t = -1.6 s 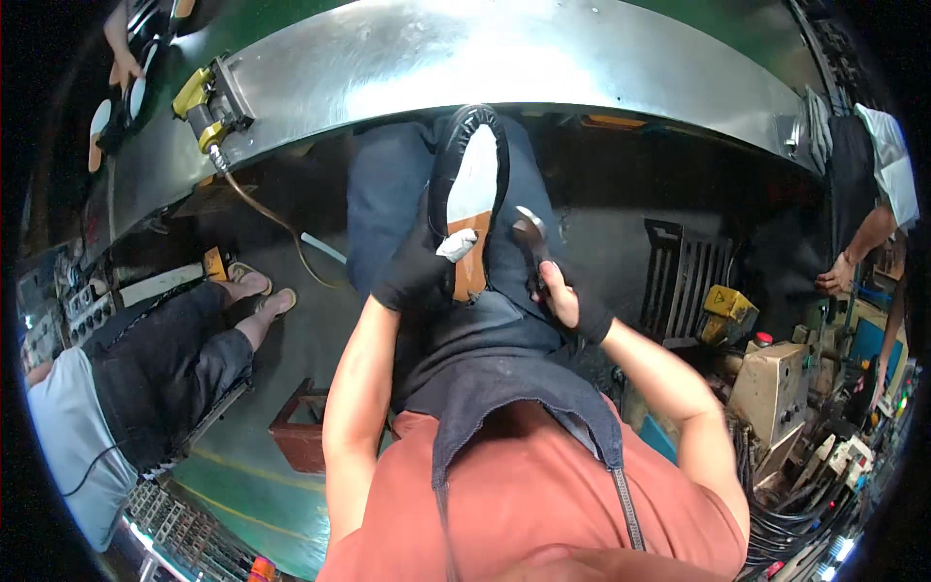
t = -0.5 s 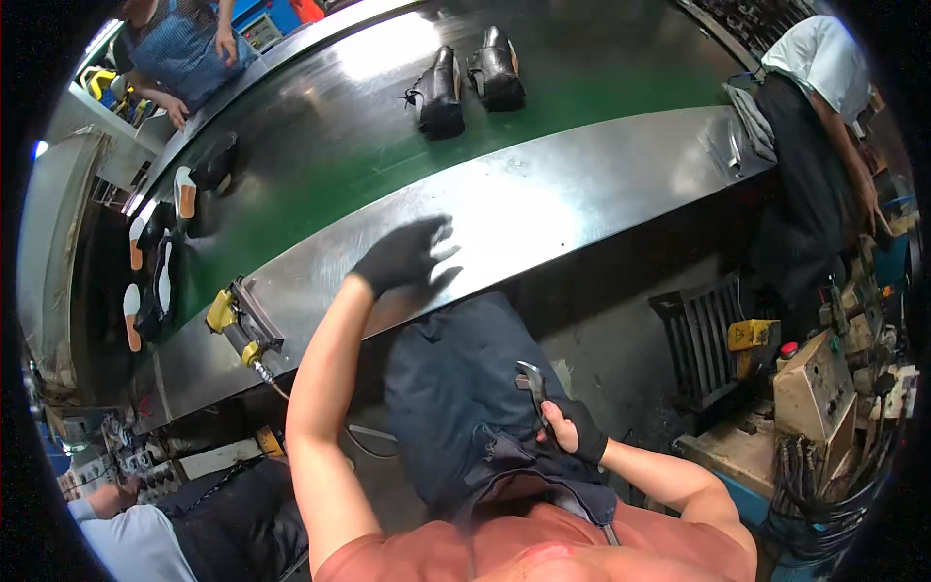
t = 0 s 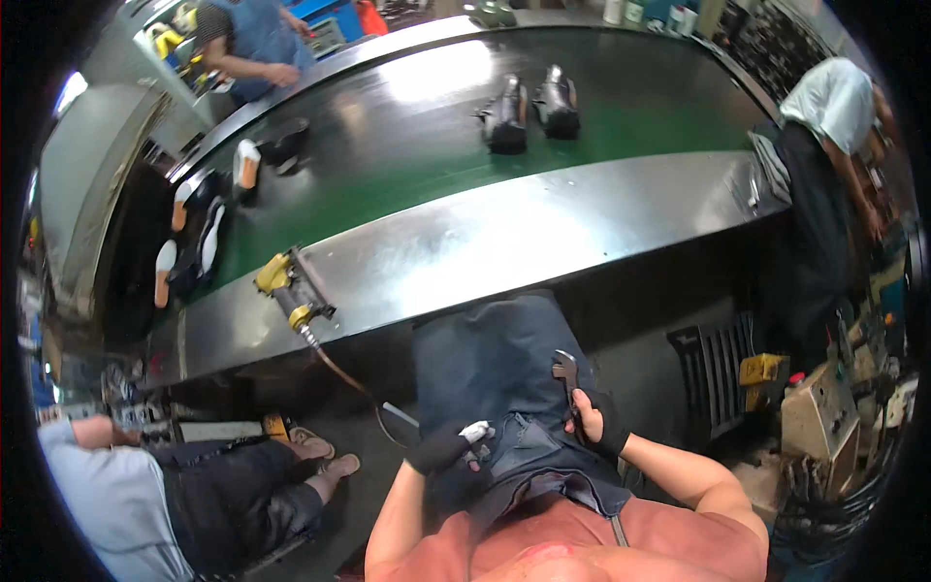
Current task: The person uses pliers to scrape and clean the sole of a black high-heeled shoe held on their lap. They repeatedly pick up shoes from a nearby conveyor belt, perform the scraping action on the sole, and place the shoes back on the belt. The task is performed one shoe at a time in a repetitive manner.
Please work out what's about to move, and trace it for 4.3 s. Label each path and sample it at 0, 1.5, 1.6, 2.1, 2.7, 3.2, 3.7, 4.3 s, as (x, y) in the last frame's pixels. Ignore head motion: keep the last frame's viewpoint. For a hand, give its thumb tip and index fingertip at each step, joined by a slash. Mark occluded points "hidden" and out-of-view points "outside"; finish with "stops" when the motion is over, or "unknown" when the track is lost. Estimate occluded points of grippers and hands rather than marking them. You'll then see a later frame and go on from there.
metal lasting pliers: (570, 387) (542, 350) (545, 351) (553, 343) stops
left hand: (483, 429)/(492, 435) (480, 401)/(488, 398) (481, 394)/(488, 398) (478, 381)/(485, 395) stops
right hand: (576, 390)/(569, 417) (532, 329)/(538, 356) (534, 330)/(539, 356) (544, 323)/(547, 346) (542, 323)/(545, 344) stops

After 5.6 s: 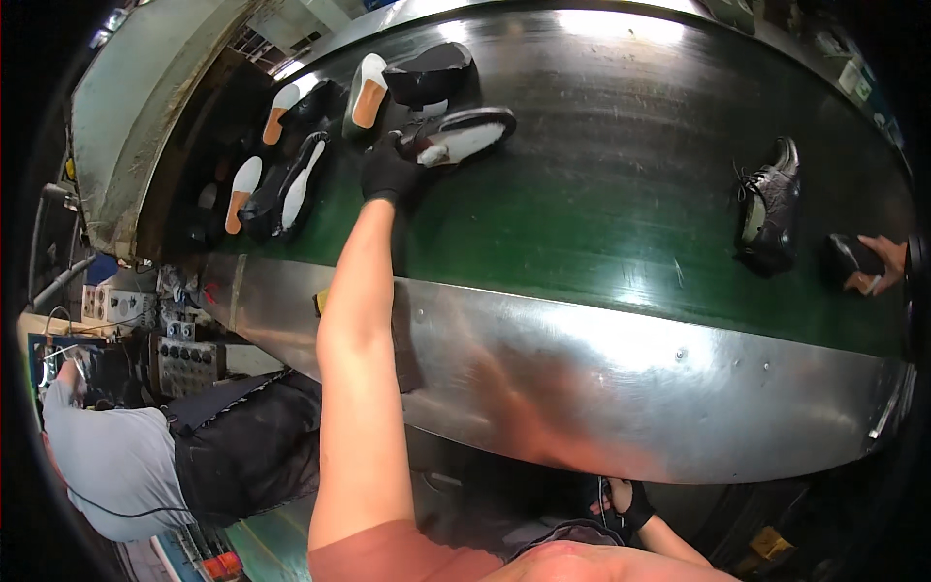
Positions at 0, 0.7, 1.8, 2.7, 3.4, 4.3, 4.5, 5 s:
metal lasting pliers: (604, 498) (617, 472) (552, 571) outside outside (587, 554) (563, 565) outside
black shoe with white and tan sole: (455, 140) (458, 317) (538, 581) outside outside (559, 544) (557, 552) outside
left hand: (433, 151)/(404, 134) (404, 366)/(404, 334) (517, 516)/(575, 517) outside (510, 570)/(553, 547) (528, 557)/(526, 525) (533, 560)/(535, 524) outside
right hand: (609, 468)/(598, 475) (627, 458)/(615, 465) outside/(539, 581) outside outside (586, 576)/(601, 568) outside/(595, 580) outside

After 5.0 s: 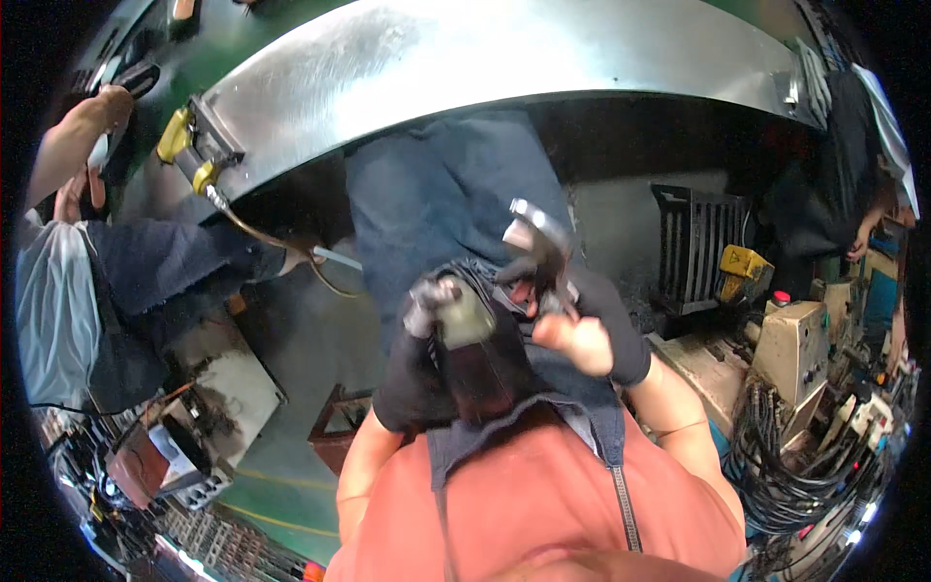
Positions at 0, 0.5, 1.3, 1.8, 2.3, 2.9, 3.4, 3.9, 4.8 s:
metal lasting pliers: (545, 255) (502, 317) (497, 297) (484, 303) (488, 229) (491, 226) (514, 207) (521, 256) (479, 290)
black shoe with white and tan sole: (477, 342) (483, 361) (477, 356) (472, 354) (445, 270) (477, 223) (475, 222) (472, 238) (485, 217)
left hand: (484, 357)/(462, 280) (503, 409)/(484, 332) (498, 401)/(462, 327) (491, 367)/(490, 320) (445, 297)/(420, 251) (483, 260)/(434, 229) (464, 208)/(419, 176) (498, 297)/(439, 264) (495, 272)/(483, 261)
right hand: (531, 327)/(520, 292) (494, 416)/(480, 330) (488, 415)/(490, 328) (492, 406)/(472, 317) (487, 318)/(485, 271) (520, 237)/(551, 230) (533, 212)/(575, 218) (543, 275)/(561, 272) (526, 299)/(538, 276)

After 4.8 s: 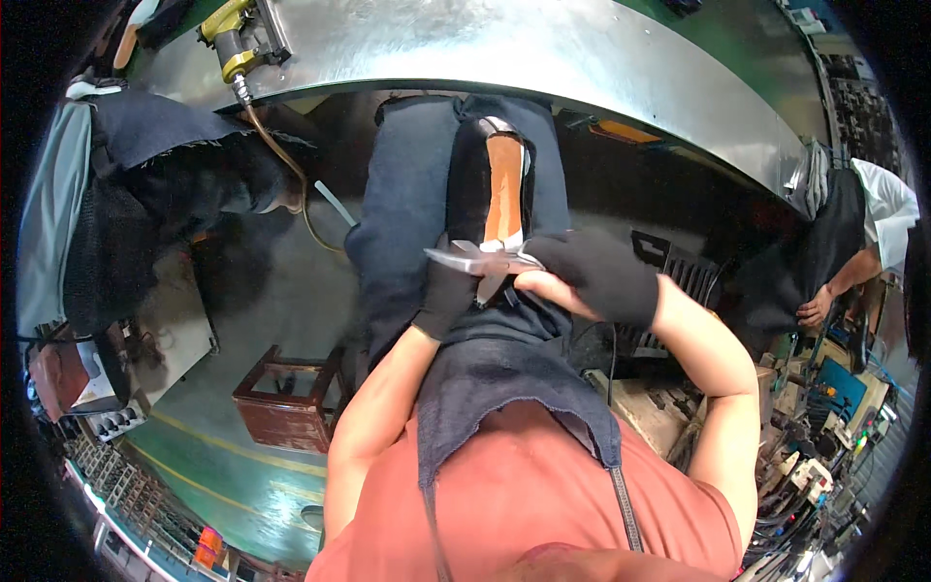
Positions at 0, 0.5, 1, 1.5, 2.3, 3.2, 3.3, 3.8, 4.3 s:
metal lasting pliers: (487, 262) (475, 329) (558, 302) (532, 253) (481, 278) (468, 325) (508, 235) (519, 238) (542, 248)
black shoe with white and tan sole: (495, 204) (502, 208) (421, 263) (489, 199) (476, 193) (490, 190) (494, 189) (494, 193) (477, 197)
left hand: (489, 259)/(478, 246) (508, 289)/(463, 231) (399, 309)/(365, 244) (459, 259)/(444, 220) (455, 211)/(454, 182) (496, 227)/(473, 167) (487, 238)/(477, 175) (501, 207)/(489, 179) (499, 216)/(481, 157)
right hand: (535, 280)/(546, 264) (507, 328)/(516, 306) (569, 319)/(576, 322) (549, 276)/(563, 281) (513, 306)/(517, 281) (522, 294)/(532, 274) (536, 264)/(542, 250) (556, 265)/(555, 256) (546, 260)/(528, 288)

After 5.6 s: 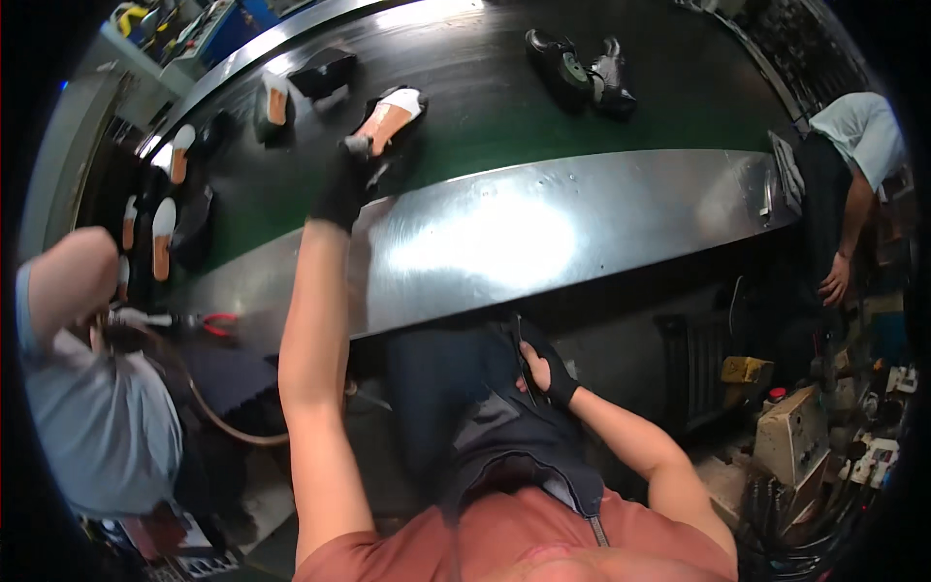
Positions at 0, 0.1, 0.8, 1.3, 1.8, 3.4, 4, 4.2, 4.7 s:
metal lasting pliers: (521, 354) (535, 356) (514, 433) (482, 439) hidden hidden (509, 393) (515, 388) (501, 402)
black shoe with white and tan sole: (386, 124) (398, 168) (476, 427) (471, 425) (500, 467) (507, 456) (487, 412) (492, 404) (483, 404)
left hand: (354, 146)/(372, 146) (340, 224)/(348, 206) (475, 376)/(486, 362) (404, 417)/(473, 404) (486, 477)/(494, 448) (478, 420)/(489, 406) (471, 409)/(448, 383) (488, 422)/(463, 394) (477, 412)/(471, 389)
right hand: (524, 342)/(519, 365) (536, 348)/(527, 370) (528, 453)/(519, 464) (483, 458)/(476, 453) (536, 509)/(522, 490) (535, 481)/(521, 470) (521, 400)/(511, 424) (526, 393)/(516, 407) (520, 408)/(538, 391)

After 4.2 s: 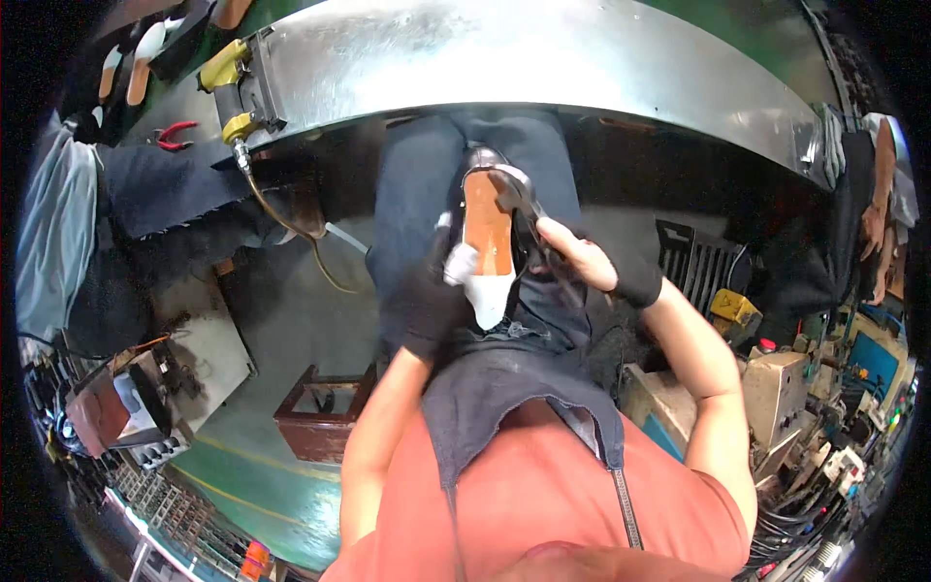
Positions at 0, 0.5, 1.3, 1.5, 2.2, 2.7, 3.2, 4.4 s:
metal lasting pliers: (527, 214) (500, 237) (537, 273) (520, 271) (448, 410) (542, 311) (551, 268) (483, 312)
black shoe with white and tan sole: (489, 237) (478, 235) (487, 242) (489, 232) (497, 232) (457, 277) (493, 224) (486, 207)
left hand: (480, 262)/(451, 224) (469, 245)/(461, 220) (465, 285)/(476, 266) (474, 273)/(466, 261) (500, 286)/(470, 259) (430, 359)/(406, 296) (470, 267)/(461, 227) (462, 244)/(454, 204)
right hand: (542, 220)/(523, 242) (524, 247)/(547, 232) (552, 294)/(563, 304) (534, 299)/(551, 299) (482, 423)/(498, 377) (563, 324)/(570, 313) (572, 291)/(578, 306) (509, 349)/(520, 317)

